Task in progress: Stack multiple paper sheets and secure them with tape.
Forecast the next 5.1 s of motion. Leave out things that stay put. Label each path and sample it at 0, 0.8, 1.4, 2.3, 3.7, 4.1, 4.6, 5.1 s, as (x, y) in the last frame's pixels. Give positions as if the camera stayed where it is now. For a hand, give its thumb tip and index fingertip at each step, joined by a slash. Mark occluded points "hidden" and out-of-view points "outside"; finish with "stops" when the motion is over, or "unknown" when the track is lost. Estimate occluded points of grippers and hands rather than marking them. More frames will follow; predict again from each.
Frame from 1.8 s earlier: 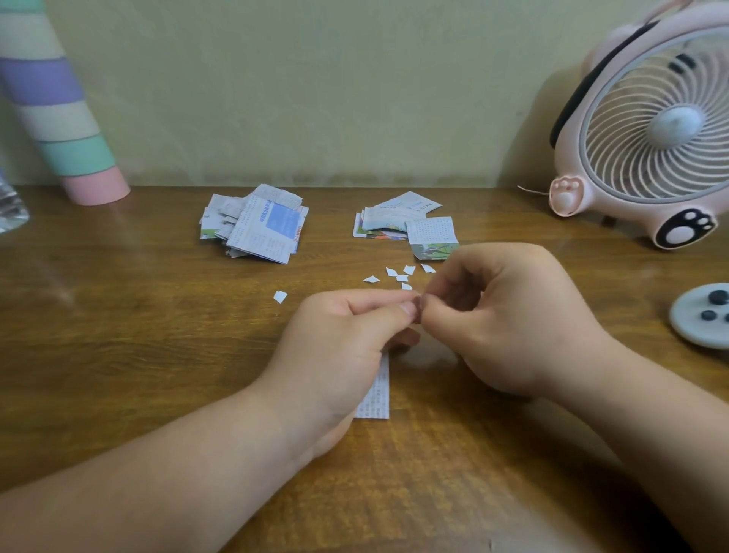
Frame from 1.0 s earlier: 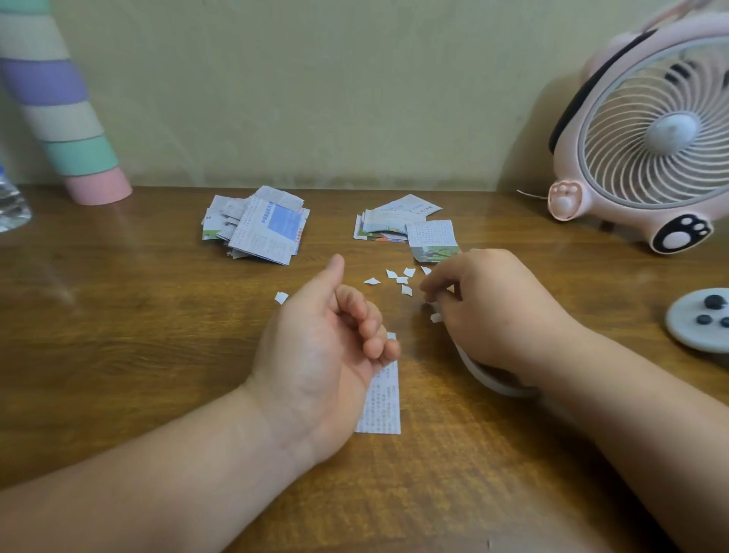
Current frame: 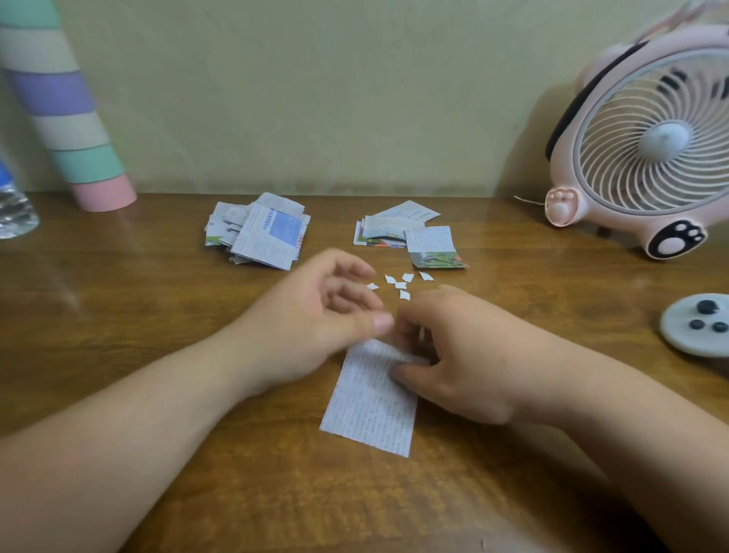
newspaper sheet with printed text: (374, 397) (448, 369) (456, 346) (477, 350) (413, 280) (400, 273) (402, 293) (401, 291)
left hand: (398, 329)/(378, 279) (412, 321)/(401, 265) (395, 331)/(409, 297) (418, 340)/(430, 322) (392, 295)/(376, 323) (391, 297)/(414, 320) (369, 255)/(433, 321) (373, 253)/(427, 320)
right hand: (390, 359)/(412, 349) (407, 313)/(412, 319) (425, 325)/(433, 326) (441, 335)/(453, 341) (447, 285)/(415, 263) (404, 322)/(409, 331) (411, 297)/(422, 319) (411, 290)/(420, 308)

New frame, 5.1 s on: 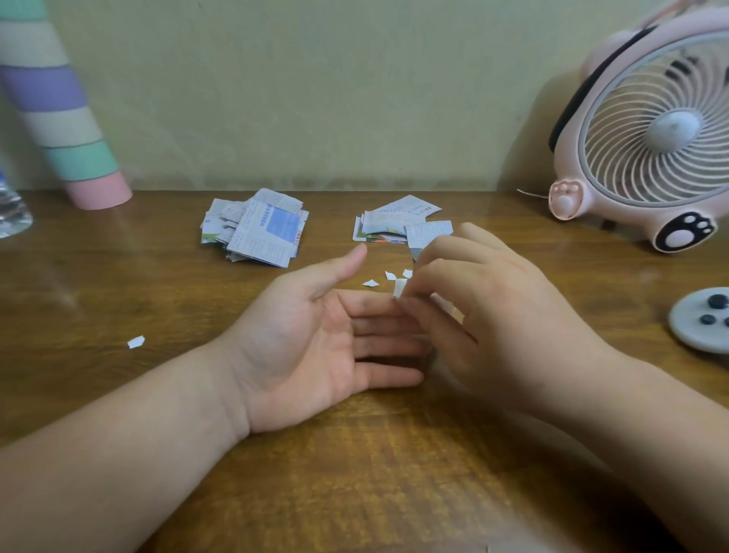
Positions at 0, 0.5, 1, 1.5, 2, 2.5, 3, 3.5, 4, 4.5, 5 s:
newspaper sheet with printed text: (401, 288) (409, 287) (410, 286) (432, 324) (387, 355) (392, 415) (363, 400) stops
newspaper sheet with green picture strip: (427, 235) (427, 235) (427, 235) (427, 235) (427, 235) (427, 235) (427, 235) (427, 235) (415, 234) (371, 296) (389, 271)
left hand: (372, 249)/(429, 317) (399, 289)/(431, 316) (412, 316)/(420, 325) (401, 314)/(359, 292) (377, 295)/(351, 288) (418, 300)/(380, 369) (442, 312)/(398, 378) (404, 304)/(404, 347) (398, 311)/(395, 333) (392, 281)/(374, 261) (393, 286)/(376, 307)
right hand: (411, 287)/(421, 305) (416, 285)/(421, 296) (416, 276)/(420, 293) (434, 255)/(434, 275) (394, 323)/(399, 332) (399, 360)/(389, 371) (408, 341)/(418, 353) (402, 260)/(418, 225) (444, 230)/(426, 234) (410, 270)/(417, 283) (409, 275)/(399, 268)

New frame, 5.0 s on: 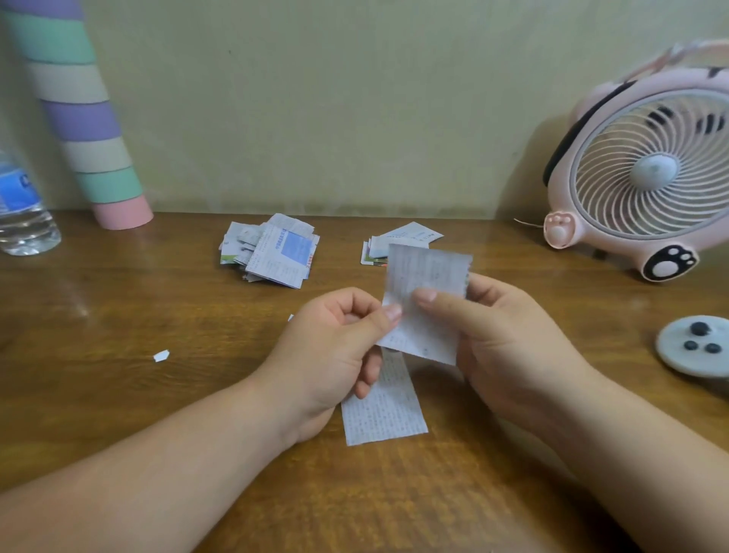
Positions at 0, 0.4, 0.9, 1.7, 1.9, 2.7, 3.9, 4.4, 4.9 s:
newspaper sheet with printed text: (383, 404) (383, 404) (359, 423) (367, 370) (383, 355) (365, 332) hidden (371, 374) (375, 383)
newspaper sheet with green picture strip: (425, 303) (395, 387) (414, 408) (433, 341) (454, 319) (409, 363) (421, 348) (422, 352) (424, 356)
left hand: (402, 309)/(387, 328) (356, 265)/(343, 317) (381, 358)/(369, 318) (386, 337)/(381, 324) (393, 322)/(375, 320) (381, 335)/(376, 324) (399, 318)/(394, 315) (393, 311)/(388, 308) (386, 296)/(404, 289)
right hand: (418, 299)/(407, 292) (394, 384)/(392, 374) (412, 391)/(391, 373) (416, 340)/(416, 335) (433, 315)/(449, 320) (375, 344)/(388, 326) (418, 311)/(408, 319) (418, 316)/(402, 322) (417, 318)/(388, 320)

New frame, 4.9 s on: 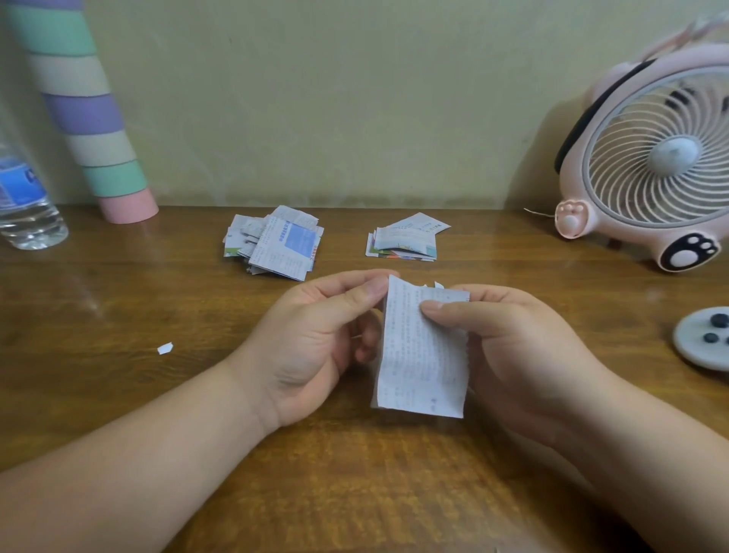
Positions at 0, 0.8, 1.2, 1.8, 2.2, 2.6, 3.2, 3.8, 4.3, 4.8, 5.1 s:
newspaper sheet with printed text: (377, 376) (386, 380) (392, 393) (403, 396) (398, 400) (426, 341) (425, 374) (410, 270) (408, 277) (401, 280) (402, 282)
newspaper sheet with green picture strip: (423, 348) (434, 356) (439, 360) (442, 356) (430, 352) (412, 294) (420, 338) (453, 304) (456, 316) (452, 326) (454, 326)
left hand: (389, 287)/(408, 280) (397, 296)/(409, 287) (397, 298)/(411, 293) (400, 307)/(407, 300) (390, 312)/(404, 285) (373, 308)/(392, 301) (391, 326)/(392, 304) (415, 325)/(410, 351) (411, 307)/(418, 336) (404, 307)/(418, 307) (408, 307)/(414, 308)
right hand: (421, 309)/(392, 312) (419, 318)/(385, 319) (424, 322)/(404, 318) (420, 313)/(413, 320) (410, 309)/(398, 318) (480, 385)/(404, 330) (418, 374)/(399, 342) (445, 294)/(428, 287) (437, 290)/(424, 289) (438, 302)/(416, 294) (441, 301)/(417, 294)

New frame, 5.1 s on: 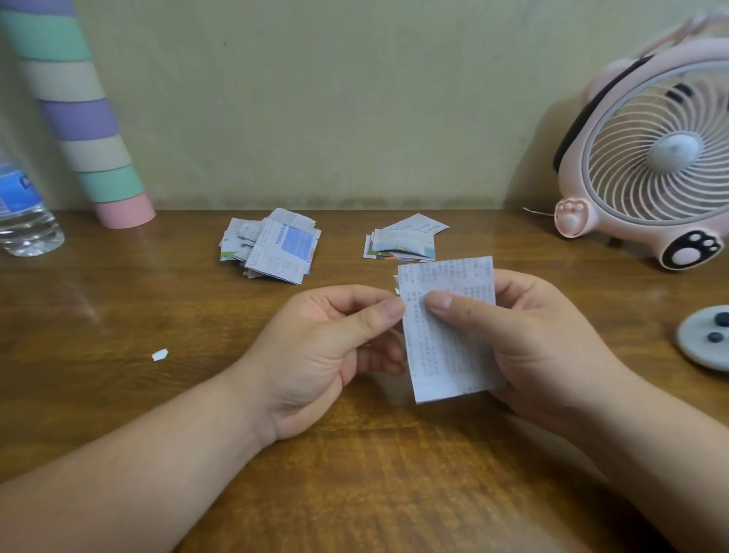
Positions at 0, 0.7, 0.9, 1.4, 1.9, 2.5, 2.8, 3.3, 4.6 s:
newspaper sheet with printed text: (398, 285) (400, 296) (399, 298) (454, 350) (453, 352) (445, 368) (440, 364) (425, 372) (387, 303)
newspaper sheet with green picture strip: (451, 330) (453, 336) (452, 339) (454, 349) (453, 352) (445, 368) (440, 364) (425, 372) (387, 303)
left hand: (404, 310)/(411, 311) (427, 379)/(413, 319) (424, 378)/(388, 342) (426, 389)/(402, 334) (423, 390)/(401, 333) (417, 320)/(385, 307) (403, 315)/(385, 298) (405, 309)/(396, 265) (373, 270)/(392, 272)
right hand: (438, 304)/(413, 296) (432, 301)/(426, 291) (424, 302)/(440, 304) (427, 304)/(461, 313) (426, 304)/(451, 316) (411, 320)/(442, 325) (427, 305)/(448, 258) (426, 304)/(424, 332) (415, 332)/(445, 367)

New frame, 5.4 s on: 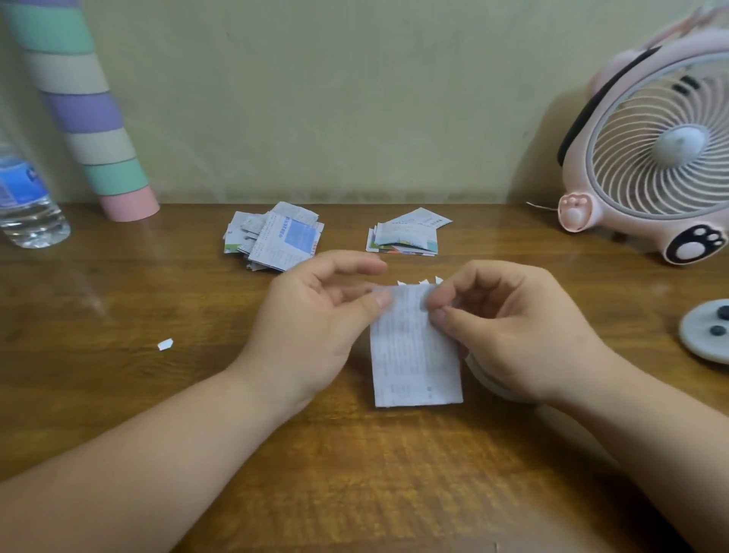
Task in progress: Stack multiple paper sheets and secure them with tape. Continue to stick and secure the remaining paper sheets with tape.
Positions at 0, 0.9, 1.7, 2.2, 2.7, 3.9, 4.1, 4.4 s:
newspaper sheet with printed text: (415, 347) (311, 248) (300, 248) stops
newspaper sheet with green picture strip: (415, 347) (311, 248) (300, 248) stops
small stack of newspaper sheets: (403, 237) (403, 237) (403, 237) (393, 235) (401, 221) (404, 302) (423, 282) (459, 259)
newspaper sheet with purple photo: hidden hidden hidden hidden hidden (350, 266) (361, 293) (380, 365)
left hand: (387, 297)/(386, 271) (187, 185)/(203, 225) (316, 224)/(285, 301) (353, 268)/(330, 315) (355, 276)/(344, 301) (371, 278)/(384, 288) (350, 267)/(371, 277) (376, 368)/(369, 372)
right hand: (432, 307)/(436, 311) (343, 242)/(332, 244) (399, 257)/(414, 247) (421, 238)/(407, 230) (440, 214)/(423, 201) (408, 296)/(415, 295) (442, 277)/(445, 291) (470, 254)/(468, 267)

